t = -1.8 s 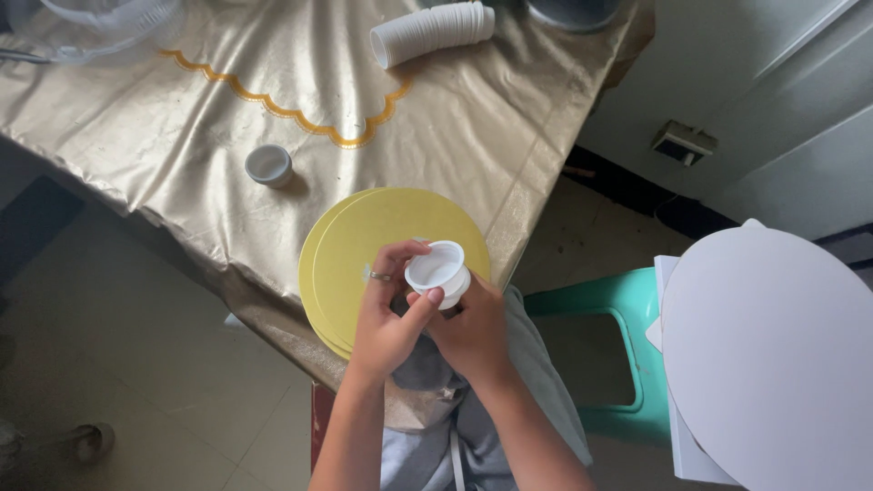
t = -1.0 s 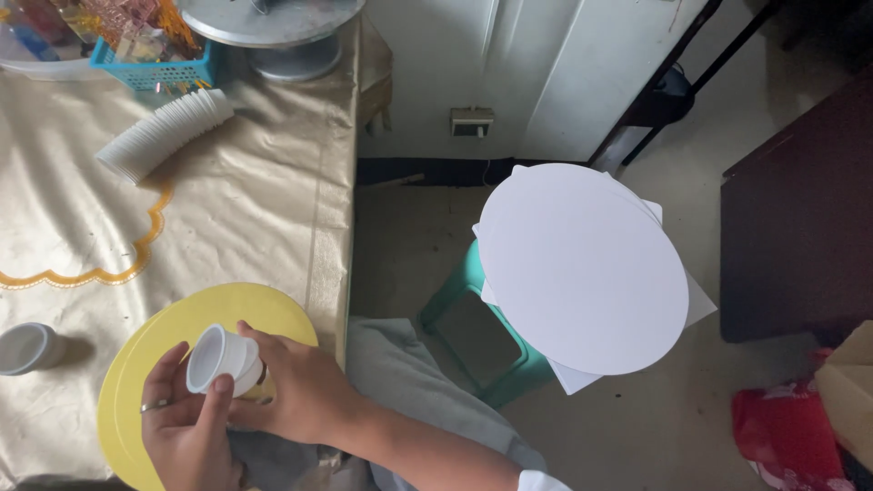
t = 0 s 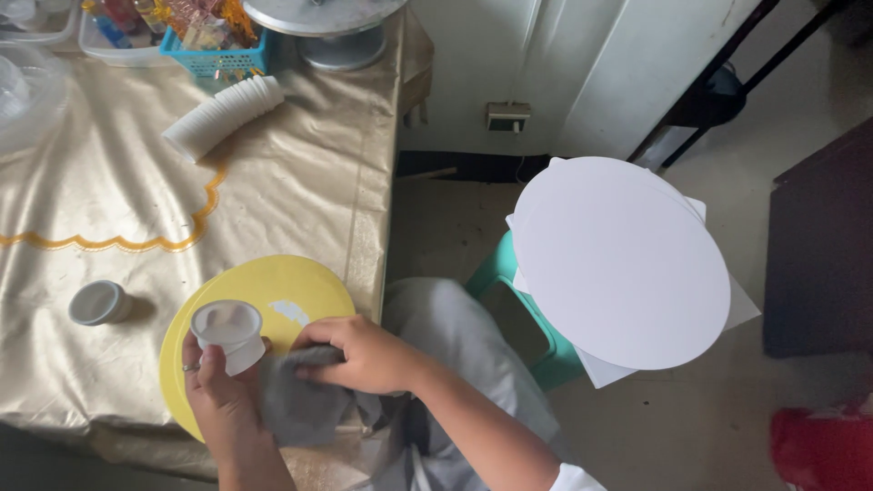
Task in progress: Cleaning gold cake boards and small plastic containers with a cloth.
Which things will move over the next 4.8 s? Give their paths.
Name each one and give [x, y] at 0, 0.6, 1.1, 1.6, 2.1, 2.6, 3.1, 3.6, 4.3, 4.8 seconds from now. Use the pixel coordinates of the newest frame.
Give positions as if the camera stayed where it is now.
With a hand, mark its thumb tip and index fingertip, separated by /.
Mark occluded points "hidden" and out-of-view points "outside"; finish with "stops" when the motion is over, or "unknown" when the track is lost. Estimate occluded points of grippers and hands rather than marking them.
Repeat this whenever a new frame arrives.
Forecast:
short stack of small white plastic cups: [228, 336] [209, 344] hidden hidden hidden hidden hidden hidden [283, 327] [293, 339]
gray cleaning cloth: [311, 396] [372, 316] [278, 333] [286, 358] [275, 381] [265, 354] [254, 357] [259, 373] [275, 363] [317, 331]
left hand: [209, 345]/[202, 319] [178, 355]/[174, 323] [271, 391]/[278, 365] [312, 350]/[297, 321] [321, 357]/[305, 320] [332, 340]/[313, 310] [311, 332]/[296, 301] [293, 334]/[287, 313] [277, 328]/[294, 321] [302, 334]/[293, 317]
right hand: [304, 389]/[291, 359] [410, 266]/[366, 271] [303, 397]/[292, 333] [355, 385]/[337, 319] [364, 375]/[327, 298] [317, 412]/[312, 303] [308, 388]/[301, 288] [309, 392]/[296, 294] [313, 394]/[292, 298] [402, 276]/[328, 262]

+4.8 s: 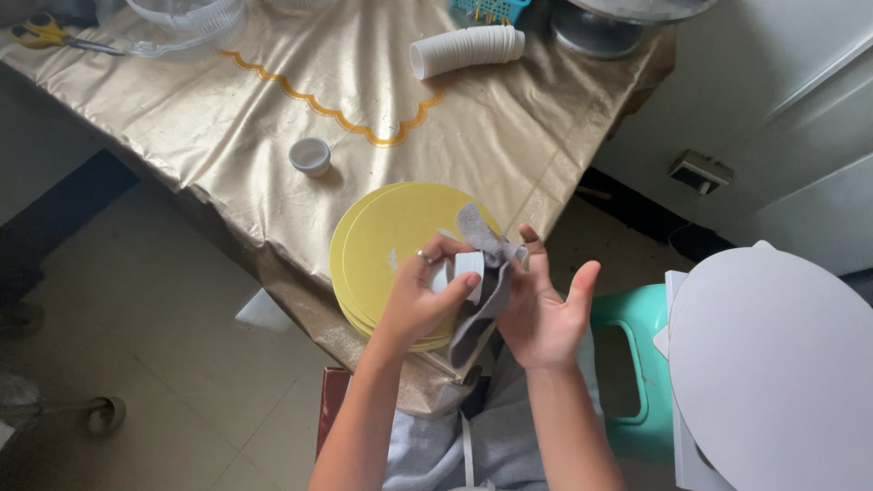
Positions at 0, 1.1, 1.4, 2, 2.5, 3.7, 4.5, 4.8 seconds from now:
short stack of small white plastic cups: [460, 274] [456, 270] [458, 269] [462, 267] [463, 268] [465, 279] [448, 273] [442, 271]
left hand: [474, 275]/[467, 256] [473, 266]/[469, 251] [473, 265]/[468, 250] [473, 266]/[468, 250] [473, 267]/[468, 248] [482, 276]/[473, 255] [446, 271]/[452, 268] [448, 269]/[454, 262]
right hand: [599, 278]/[524, 228] [473, 298]/[499, 255] [468, 295]/[488, 257] [477, 289]/[486, 260] [480, 288]/[484, 259] [500, 287]/[502, 253] [475, 335]/[497, 277] [462, 340]/[484, 285]

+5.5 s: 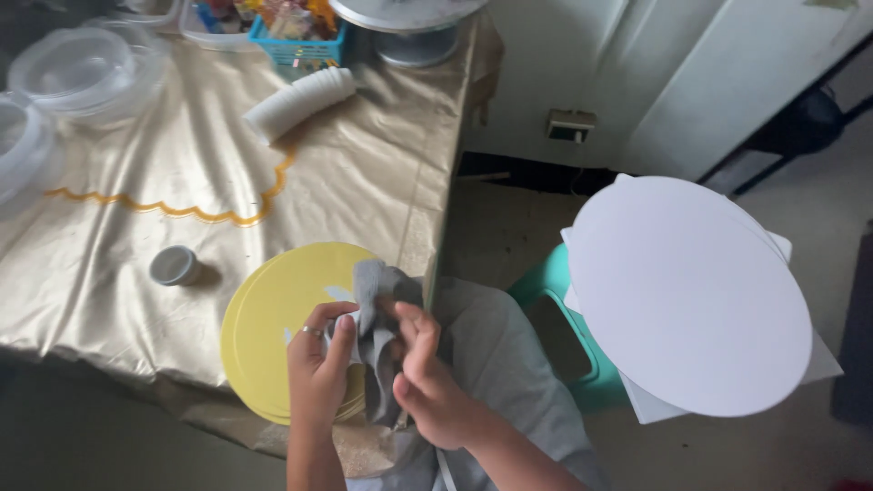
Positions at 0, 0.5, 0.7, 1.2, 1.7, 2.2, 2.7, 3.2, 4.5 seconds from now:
gray cleaning cloth: [382, 330] [368, 311] [365, 322] [379, 322] [380, 321] [394, 320] [379, 322] [370, 325] [385, 291]
left hand: [349, 319]/[353, 311] [325, 312]/[343, 307] [344, 316]/[355, 313] [354, 324]/[354, 317] [357, 329]/[354, 319] [361, 332]/[357, 323] [359, 325]/[355, 315] [355, 320]/[343, 304] [356, 328]/[357, 316]
right hand: [402, 380]/[401, 304] [359, 422]/[375, 333] [376, 404]/[386, 308] [389, 376]/[395, 309] [386, 368]/[392, 310] [432, 355]/[421, 305] [377, 397]/[395, 317] [392, 410]/[401, 329] [380, 331]/[373, 306]

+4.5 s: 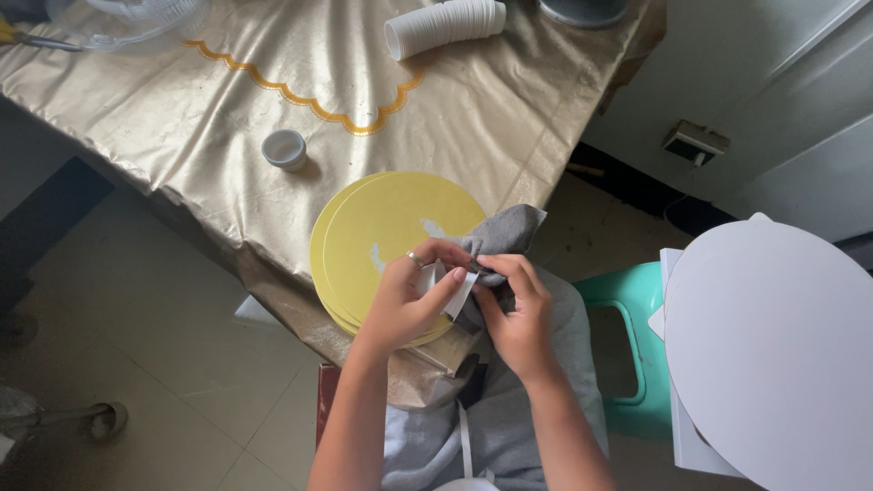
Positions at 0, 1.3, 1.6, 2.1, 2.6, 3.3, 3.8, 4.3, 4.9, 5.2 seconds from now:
short stack of small white plastic cups: [447, 288] [443, 277] [446, 275] [448, 280] [453, 280] [468, 278] [460, 281] [458, 281] stops
gray cleaning cloth: [499, 248] [295, 150] [333, 157] [371, 160] [394, 151] [351, 129] [476, 116] [573, 150] [522, 53] [522, 53]
small white plastic cup: [285, 150] [285, 150] [306, 148] [348, 149] [362, 133] [318, 93] [422, 88] [464, 123] stops
small white plastic cup: hidden hidden hidden hidden [381, 83] [392, 74] [392, 74] [392, 74] [392, 74] [411, 71]
left hand: [462, 272]/[464, 261] [468, 278]/[473, 277] [474, 269]/[474, 268] [475, 274]/[476, 273] [478, 273]/[479, 271] [489, 276]/[487, 278] [486, 277]/[489, 273] [483, 277]/[484, 275] [481, 273]/[482, 271] [478, 273]/[480, 269]
right hand: [476, 284]/[484, 257] [287, 123]/[307, 118] [330, 139]/[336, 134] [368, 147]/[377, 145] [384, 127]/[393, 126] [344, 109]/[365, 101] [452, 93]/[477, 94] [530, 126]/[556, 120] [409, 82]/[399, 60] [383, 111]/[380, 88]

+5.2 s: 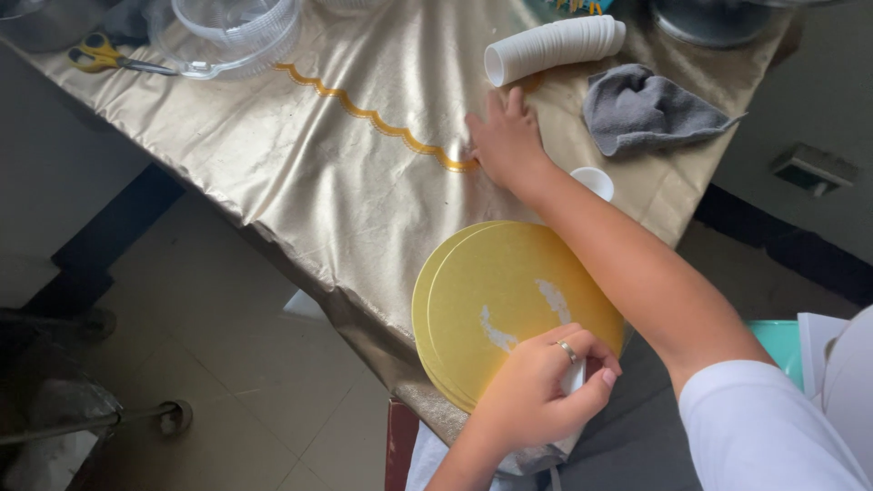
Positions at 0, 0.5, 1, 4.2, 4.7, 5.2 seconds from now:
short stack of small white plastic cups: [574, 375] [568, 379] [564, 374] [551, 377] [560, 375] [572, 375]
small white plastic cup: [534, 133] [568, 131] hidden hidden hidden hidden
left hand: [607, 379]/[605, 370] [601, 381]/[598, 374] [594, 375]/[594, 373] [563, 349]/[571, 352] [573, 352]/[579, 353] [588, 354]/[592, 356]
right hand: [478, 157]/[478, 133] [563, 106]/[553, 105] [580, 166]/[565, 167] unknown

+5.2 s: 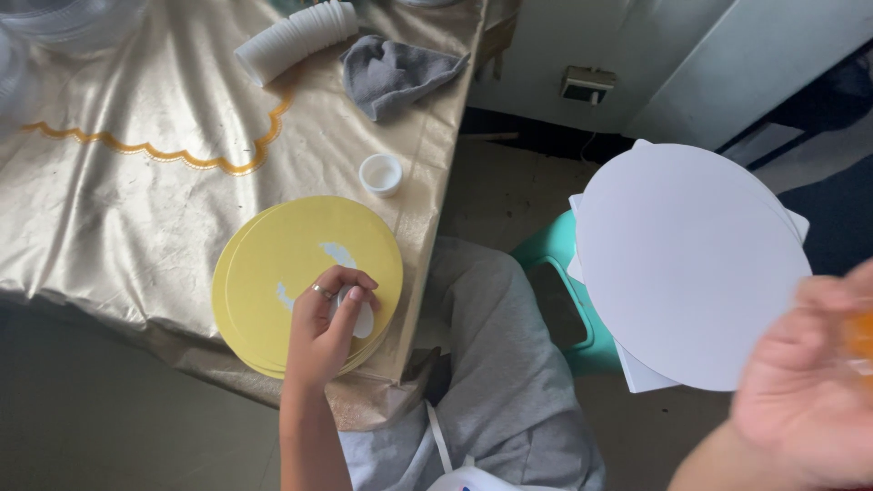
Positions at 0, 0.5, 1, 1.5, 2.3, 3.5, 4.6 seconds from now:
clear glass of orange drink: [855, 341] [593, 411] [523, 464] [541, 471] stops
right hand: outside/[835, 406] [595, 376]/[537, 339] [556, 452]/[509, 440] [566, 461]/[526, 451] [569, 463]/[557, 465] [567, 463]/[557, 468] [575, 457]/[565, 470]

